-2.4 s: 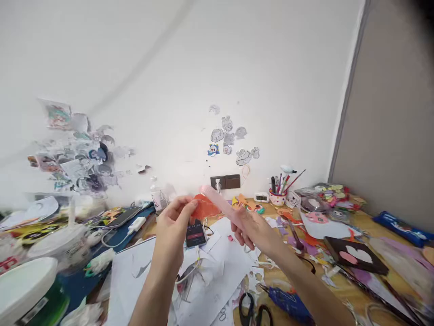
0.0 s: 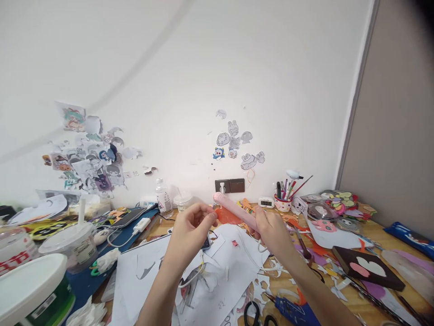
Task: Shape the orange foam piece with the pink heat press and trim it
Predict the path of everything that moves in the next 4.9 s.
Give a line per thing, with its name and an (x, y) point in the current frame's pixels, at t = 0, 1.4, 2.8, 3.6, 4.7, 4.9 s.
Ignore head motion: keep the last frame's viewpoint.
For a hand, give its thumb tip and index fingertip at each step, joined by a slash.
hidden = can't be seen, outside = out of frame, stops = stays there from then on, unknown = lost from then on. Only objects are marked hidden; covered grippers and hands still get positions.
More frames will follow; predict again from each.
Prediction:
pink flat-iron heat press: (239, 212) (254, 230) (252, 222) (265, 221) (264, 226) (262, 227)
orange foam piece: (229, 216) hidden (243, 235) (247, 232) (247, 240) (244, 242)
left hand: (217, 213)/(216, 218) (230, 242)/(224, 243) (230, 218)/(233, 221) (205, 205)/(198, 183) (210, 217)/(205, 213) (210, 224)/(207, 224)
right hand: (257, 205)/(254, 234) (286, 214)/(274, 220) (279, 199)/(272, 218) (300, 199)/(281, 210) (295, 199)/(279, 213) (291, 200)/(277, 215)

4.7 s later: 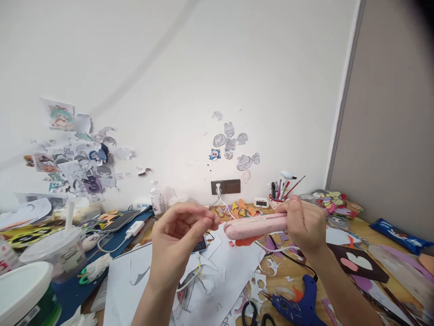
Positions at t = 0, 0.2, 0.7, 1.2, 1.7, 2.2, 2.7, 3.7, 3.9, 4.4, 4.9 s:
pink flat-iron heat press: (261, 225) (259, 227) (262, 226) (265, 224) (268, 224) (258, 223) (232, 232) (218, 239) (221, 247) (219, 246) (217, 245)
orange foam piece: (245, 240) (242, 241) (245, 243) (249, 242) hidden hidden hidden (207, 235) (212, 241) (209, 240) (207, 239)
left hand: (209, 217)/(205, 214) (209, 224)/(207, 225) (199, 209)/(204, 217) (203, 219)/(207, 224) (219, 221)/(215, 236) (231, 232)/(219, 196) (194, 243)/(183, 218) (216, 232)/(222, 222) (216, 231)/(222, 228) unknown
right hand: (291, 198)/(275, 212) (287, 199)/(274, 214) (293, 198)/(275, 210) (299, 198)/(278, 208) (306, 202)/(281, 207) (297, 205)/(276, 210) (250, 246)/(254, 222) (277, 203)/(276, 214) (276, 201)/(279, 213) (276, 212)/(271, 216) (289, 202)/(291, 217)

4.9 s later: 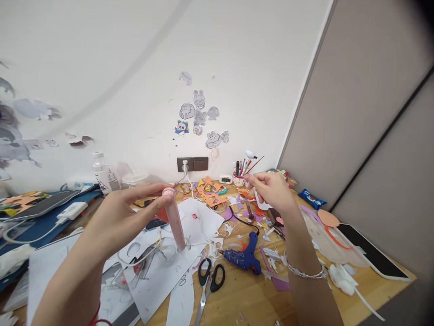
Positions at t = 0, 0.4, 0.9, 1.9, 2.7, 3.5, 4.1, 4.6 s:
pink flat-iron heat press: (174, 219) (183, 231) (184, 231) (172, 231) (157, 193) (184, 191) (206, 181) (221, 180)
orange foam piece: (163, 214) (173, 222) (169, 222) (161, 223) (135, 193) (155, 180) (155, 182) (180, 191)
left hand: (170, 199)/(172, 192) (182, 204)/(183, 199) (171, 191)/(176, 182) (172, 202)/(176, 200) (109, 168)/(123, 161) (136, 180)/(144, 190) (141, 182)/(146, 193) (167, 189)/(170, 202)
right hand: (247, 176)/(248, 190) (282, 225)/(285, 224) (267, 250)/(251, 241) (239, 266)/(223, 243) (171, 207)/(172, 216) (190, 194)/(182, 213) (200, 187)/(195, 197) (188, 215)/(202, 203)

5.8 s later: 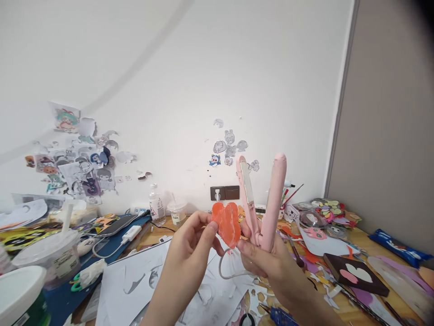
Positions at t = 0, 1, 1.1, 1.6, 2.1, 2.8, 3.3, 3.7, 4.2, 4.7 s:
pink flat-iron heat press: (261, 214) (267, 208) (267, 208) (267, 206) (268, 206) (279, 201) (275, 203) (283, 199) (270, 205) (243, 215)
orange foam piece: (227, 224) (220, 214) (220, 213) (221, 214) (221, 214) (235, 214) (233, 218) (240, 213) (228, 223) (207, 212)
left hand: (218, 220)/(221, 230) (211, 216)/(214, 225) (211, 215)/(214, 224) (211, 216)/(214, 223) (211, 218)/(215, 225) (232, 227)/(234, 232) (224, 223)/(225, 229) (205, 223)/(208, 245) (222, 224)/(216, 213) (196, 212)/(197, 219)
right hand: (236, 237)/(245, 237) (241, 229)/(250, 229) (239, 234)/(249, 228) (240, 232)/(250, 230) (240, 241)/(252, 232) (248, 230)/(261, 226) (244, 234)/(257, 229) (251, 226)/(263, 224) (241, 236)/(252, 231) (254, 214)/(233, 231)

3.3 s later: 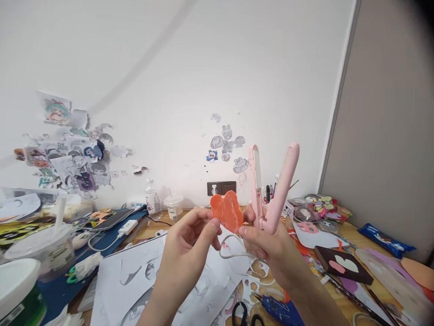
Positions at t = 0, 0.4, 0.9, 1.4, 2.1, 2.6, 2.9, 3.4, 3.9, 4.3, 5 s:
pink flat-iron heat press: (269, 197) (276, 192) (264, 199) (238, 208) (223, 214) (219, 226) (219, 228) (221, 235) (227, 237) (231, 245) (228, 233)
orange foam piece: (227, 211) (234, 207) (223, 216) (201, 205) (205, 215) (201, 231) hidden hidden hidden hidden hidden
left hand: (218, 216)/(219, 222) (199, 216)/(202, 238) (216, 216)/(211, 207) (190, 205)/(191, 212) (195, 209)/(199, 221) (194, 212)/(191, 198) (190, 231)/(194, 210) (194, 243)/(198, 219) (197, 249)/(205, 221) (200, 261)/(209, 233) (196, 240)/(196, 207)
right hand: (237, 226)/(250, 221) (245, 219)/(257, 217) (234, 228)/(246, 224) (248, 207)/(227, 224) (229, 225)/(226, 236) (223, 238)/(228, 238) (225, 242)/(227, 221) (234, 242)/(238, 226) (241, 247)/(245, 228) (245, 255)/(245, 232) (241, 248)/(240, 230)

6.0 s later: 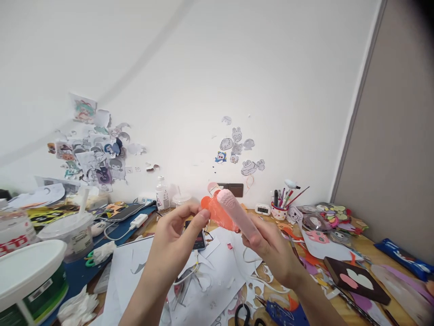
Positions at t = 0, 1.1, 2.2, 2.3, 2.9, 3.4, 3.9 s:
pink flat-iron heat press: (238, 215) (279, 205) (249, 214) (250, 214) (245, 251) (256, 246) (252, 225)
orange foam piece: (217, 212) (249, 226) (228, 214) (229, 214) hidden hidden (240, 238)
left hand: (210, 209)/(209, 220) (242, 232)/(239, 217) (217, 214)/(219, 224) (219, 213)/(221, 220) (211, 269)/(216, 254) (236, 267)/(224, 272) (234, 223)/(240, 218)
right hand: (247, 235)/(243, 242) (252, 230)/(259, 223) (258, 213)/(254, 238) (259, 213)/(259, 240) (256, 269)/(264, 247) (283, 220)/(269, 231) (279, 208)/(267, 219)

